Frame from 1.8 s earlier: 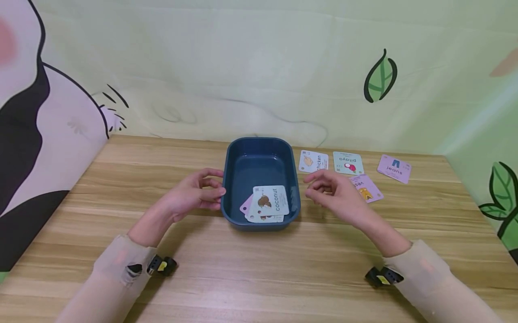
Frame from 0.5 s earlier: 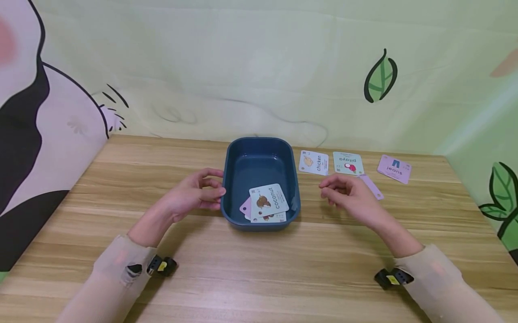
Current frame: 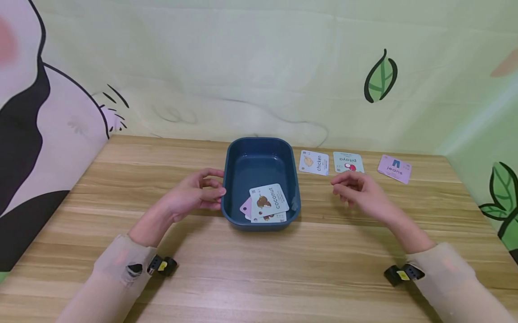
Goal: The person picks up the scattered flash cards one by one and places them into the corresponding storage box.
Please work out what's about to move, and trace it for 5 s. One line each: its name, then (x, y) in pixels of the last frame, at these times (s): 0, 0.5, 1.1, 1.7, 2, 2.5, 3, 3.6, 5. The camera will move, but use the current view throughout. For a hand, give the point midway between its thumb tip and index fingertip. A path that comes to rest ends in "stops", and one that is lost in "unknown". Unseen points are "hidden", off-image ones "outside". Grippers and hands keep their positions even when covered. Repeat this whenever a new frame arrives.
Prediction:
purple jeans flash card: (394, 169) (394, 169) (394, 169) (395, 173) (395, 177) (391, 182) (389, 188) (388, 188) (389, 208)
right hand: (325, 184) (348, 176) (359, 177) (359, 180) (358, 183) (362, 182) (363, 185) (366, 185) (366, 190)

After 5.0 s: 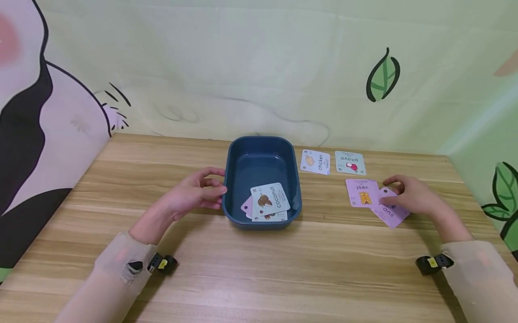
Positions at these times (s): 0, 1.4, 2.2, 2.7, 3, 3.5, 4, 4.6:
purple jeans flash card: (390, 207) (382, 204) (378, 186) (353, 185) (337, 183) (317, 184) (295, 188) (272, 201)
right hand: (368, 190) (370, 183) (373, 169) (351, 168) (338, 167) (320, 167) (300, 171) (290, 181)

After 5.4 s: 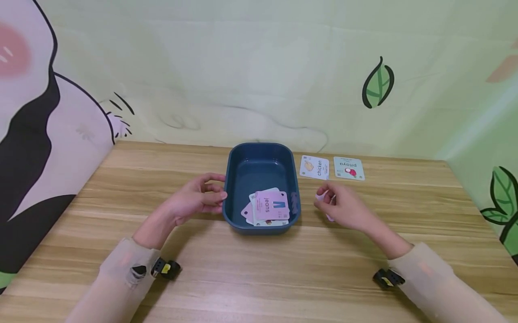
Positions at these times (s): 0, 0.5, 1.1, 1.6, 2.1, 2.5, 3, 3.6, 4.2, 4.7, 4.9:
purple vest flash card: (327, 203) (327, 203) (335, 203) (337, 203) (337, 204) (339, 206) (340, 209) (335, 211) (330, 195) (328, 186) (326, 186)
right hand: (309, 196) (316, 200) (324, 201) (327, 202) (328, 200) (329, 202) (330, 200) (331, 193) (330, 179) (333, 171) (332, 171)

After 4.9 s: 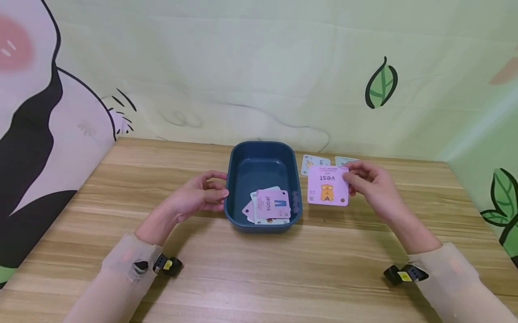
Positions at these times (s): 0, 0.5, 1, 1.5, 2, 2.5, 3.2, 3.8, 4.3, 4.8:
purple vest flash card: (328, 186) (328, 184) (328, 184) (324, 184) (298, 191) (282, 194) (268, 208) stops
light green pitaya flash card: (346, 162) (346, 162) (346, 162) (346, 162) (346, 162) (346, 162) (346, 162) (350, 167) (348, 174) (341, 188)
right hand: (334, 170) (334, 171) (335, 171) (329, 171) (307, 180) (291, 184) (303, 182) (323, 180) (324, 185) (322, 195)

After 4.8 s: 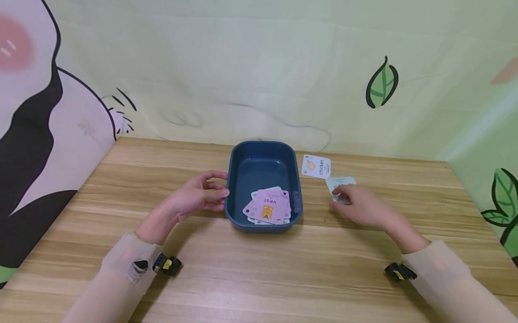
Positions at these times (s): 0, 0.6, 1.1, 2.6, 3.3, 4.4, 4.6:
light green pitaya flash card: (342, 188) (343, 192) (344, 194) (347, 205) (345, 203) (344, 193) (344, 192)
right hand: (323, 195) (333, 185) (333, 188) (340, 196) (341, 193) (341, 182) (342, 181)

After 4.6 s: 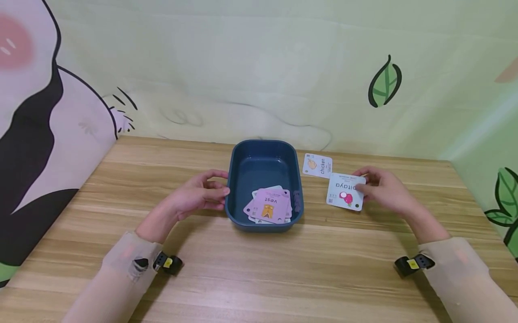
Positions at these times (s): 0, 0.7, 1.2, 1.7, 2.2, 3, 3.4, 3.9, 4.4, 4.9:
light green pitaya flash card: (346, 192) (343, 170) (322, 177) (295, 188) (286, 191) (268, 207) stops
light blue chicken flash card: (317, 166) (317, 166) (317, 166) (317, 166) (317, 166) (317, 166) (317, 166) (317, 166) (320, 167) (321, 179)
right hand: (344, 181) (343, 163) (325, 170) (300, 180) (291, 183) (293, 187) (303, 183) (308, 189) stops

